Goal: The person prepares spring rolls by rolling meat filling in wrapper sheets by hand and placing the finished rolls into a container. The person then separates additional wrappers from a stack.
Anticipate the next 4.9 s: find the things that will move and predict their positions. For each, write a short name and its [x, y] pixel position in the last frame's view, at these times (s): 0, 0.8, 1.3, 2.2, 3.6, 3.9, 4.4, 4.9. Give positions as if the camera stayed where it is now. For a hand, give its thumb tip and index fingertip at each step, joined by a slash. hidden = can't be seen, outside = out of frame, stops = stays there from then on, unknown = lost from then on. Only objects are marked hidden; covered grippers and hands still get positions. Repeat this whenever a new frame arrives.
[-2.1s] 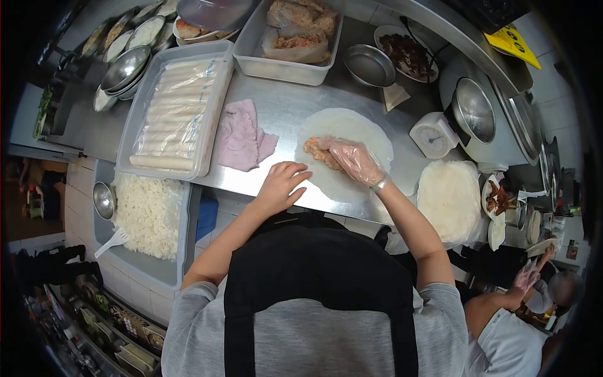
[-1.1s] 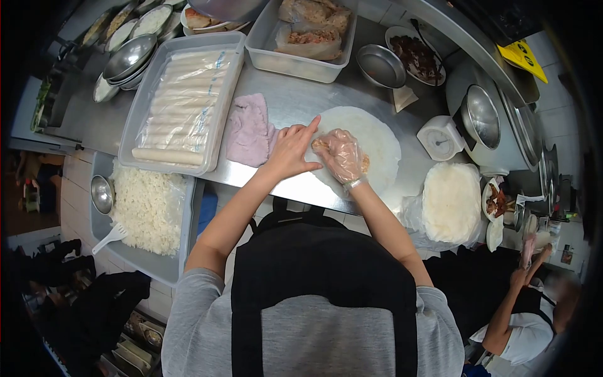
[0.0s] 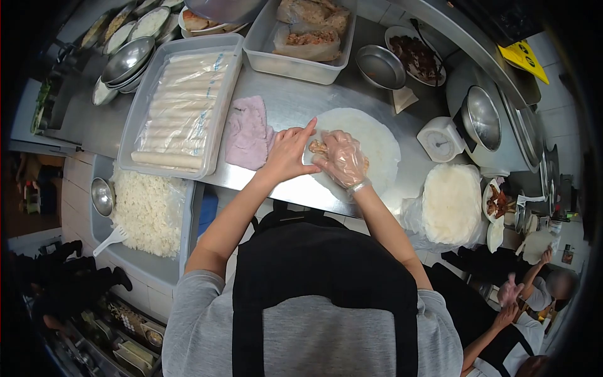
right hand: [321, 152]/[324, 140] [332, 158]/[337, 147] [343, 164]/[348, 145] [350, 166]/[355, 149] [358, 166]/[359, 153] [364, 168]/[369, 149] [359, 167]/[362, 151] [366, 171]/[371, 151]

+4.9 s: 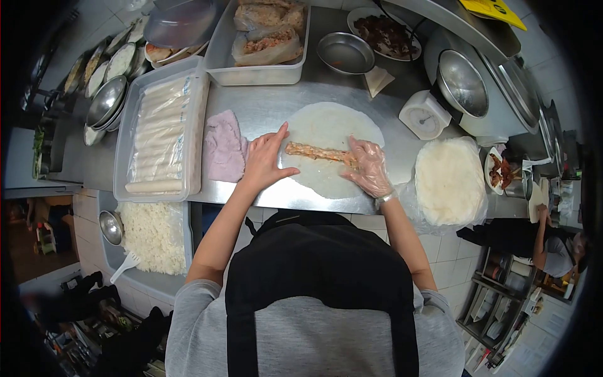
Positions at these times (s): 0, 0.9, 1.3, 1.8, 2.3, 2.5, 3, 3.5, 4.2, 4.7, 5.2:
right hand: [346, 163]/[347, 142] [353, 161]/[351, 145] [358, 169]/[360, 146] [360, 159]/[361, 142] [357, 164]/[358, 145] [355, 166]/[356, 148] [325, 157]/[323, 140] [295, 153]/[295, 135] [319, 154]/[322, 145] [365, 166]/[369, 147] [359, 167]/[363, 147]

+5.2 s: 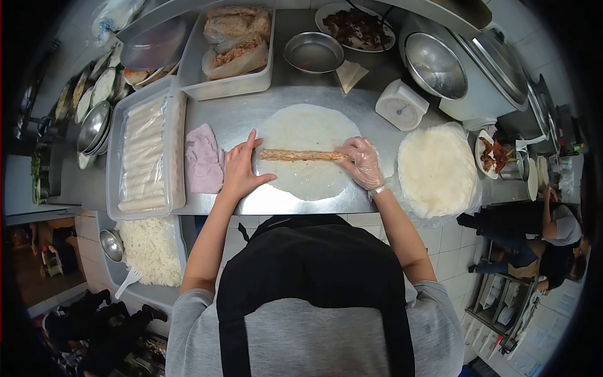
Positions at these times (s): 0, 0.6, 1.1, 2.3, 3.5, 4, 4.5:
left hand: [272, 177]/[252, 127] [272, 177]/[252, 127] [272, 177]/[254, 128] [271, 177]/[253, 128] [271, 176]/[254, 128] [270, 173]/[255, 131] [252, 161]/[247, 136]
right hand: [337, 166]/[338, 145] [309, 156]/[303, 148] [325, 163]/[326, 141] [330, 161]/[329, 145] [348, 164]/[349, 143] [344, 163]/[347, 146] [351, 171]/[357, 138]

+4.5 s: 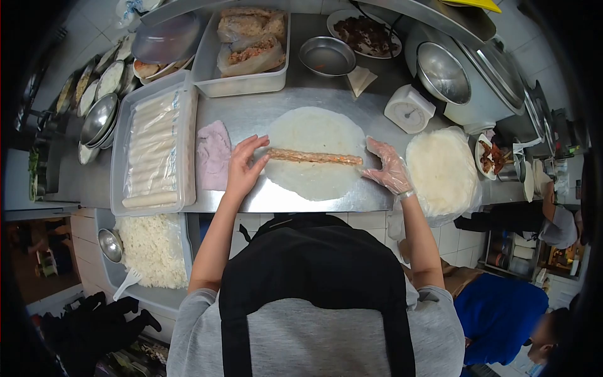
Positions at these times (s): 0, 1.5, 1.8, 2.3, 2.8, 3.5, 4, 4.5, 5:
round white spring roll wrapper: [315, 153] [314, 138] [316, 137] [318, 139] [316, 139] [302, 141] [300, 142] [301, 144] [316, 143]
left hand: [269, 158]/[265, 133] [293, 153]/[294, 136] [326, 153]/[324, 136] [349, 159]/[348, 144] [347, 160]/[344, 143] [286, 153]/[281, 138] [294, 153]/[290, 141] [303, 155]/[299, 143] [319, 158]/[314, 144]
right hand: [363, 170]/[369, 139] [336, 153]/[347, 141] [324, 112]/[333, 117] [321, 110]/[333, 117] [318, 111]/[326, 114] [285, 115]/[299, 118] [287, 115]/[296, 117] [285, 113]/[299, 117] [301, 117]/[314, 120]

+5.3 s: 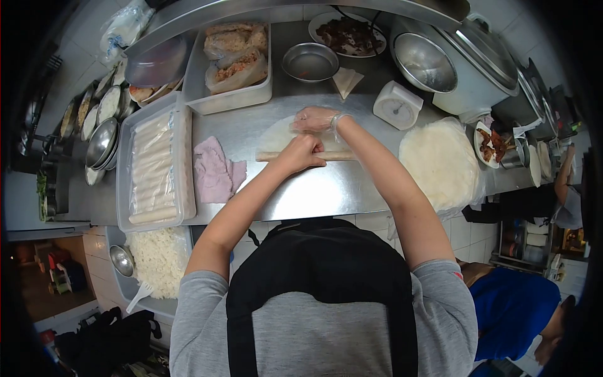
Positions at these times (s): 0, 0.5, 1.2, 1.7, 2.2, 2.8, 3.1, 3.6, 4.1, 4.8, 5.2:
left hand: [321, 162]/[316, 149] [334, 163]/[329, 151] [349, 165]/[343, 151] [284, 163]/[277, 149] [280, 165]/[275, 152] [289, 166]/[284, 152] [290, 165]/[283, 152] [281, 163]/[278, 153] [293, 160]/[297, 140] [301, 162]/[300, 132] unknown
right hand: [291, 124]/[304, 128] [292, 124]/[302, 128] [292, 123]/[304, 128] [292, 123]/[301, 127] [292, 122]/[301, 127] [293, 124]/[300, 126] [291, 161]/[296, 152] [337, 162]/[343, 150] [341, 146]/[346, 143] [330, 148]/[333, 135] [351, 131]/[353, 125]

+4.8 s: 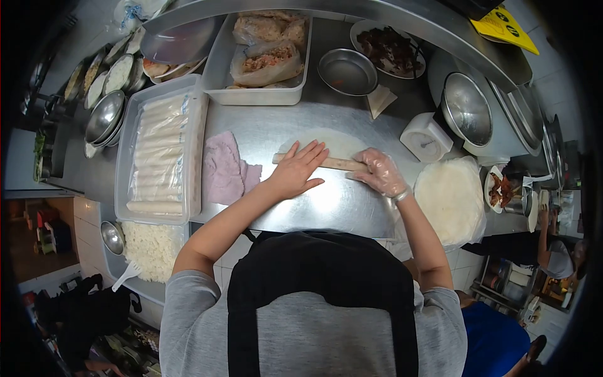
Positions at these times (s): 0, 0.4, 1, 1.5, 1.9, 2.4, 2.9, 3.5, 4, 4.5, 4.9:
right hand: [354, 172]/[359, 159] [376, 156]/[379, 149] [379, 162]/[378, 160] [361, 174]/[363, 166] [367, 161]/[367, 158] [371, 116]/[375, 118] [346, 79]/[354, 76] [334, 142]/[341, 128] [340, 143]/[349, 128] [345, 78]/[355, 71] [323, 119]/[337, 112]

